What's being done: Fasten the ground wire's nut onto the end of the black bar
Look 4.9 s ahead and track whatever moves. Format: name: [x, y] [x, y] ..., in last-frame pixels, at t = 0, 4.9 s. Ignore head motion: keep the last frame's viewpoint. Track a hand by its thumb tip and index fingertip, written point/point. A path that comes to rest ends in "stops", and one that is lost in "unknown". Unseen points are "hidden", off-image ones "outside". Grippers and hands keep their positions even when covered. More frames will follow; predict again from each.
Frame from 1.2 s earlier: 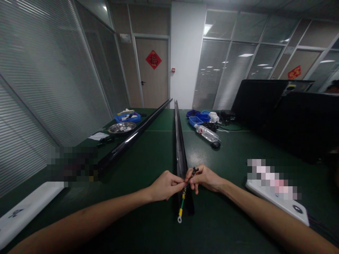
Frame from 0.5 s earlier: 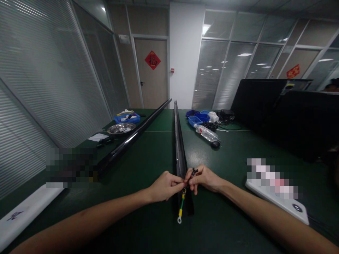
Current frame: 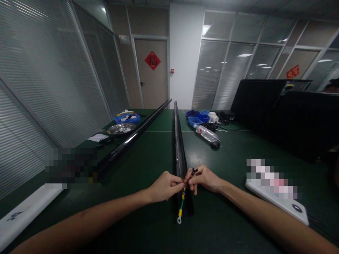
right hand: [188, 184]/[186, 182] [188, 187]/[188, 190]

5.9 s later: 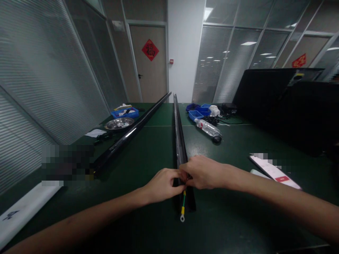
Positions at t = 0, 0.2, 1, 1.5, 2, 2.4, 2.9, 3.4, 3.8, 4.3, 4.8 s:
small metal wrench: hidden [193, 167] [198, 170] stops
right hand: [189, 182]/[186, 180] [184, 178]/[182, 174] [191, 175]/[189, 181] stops

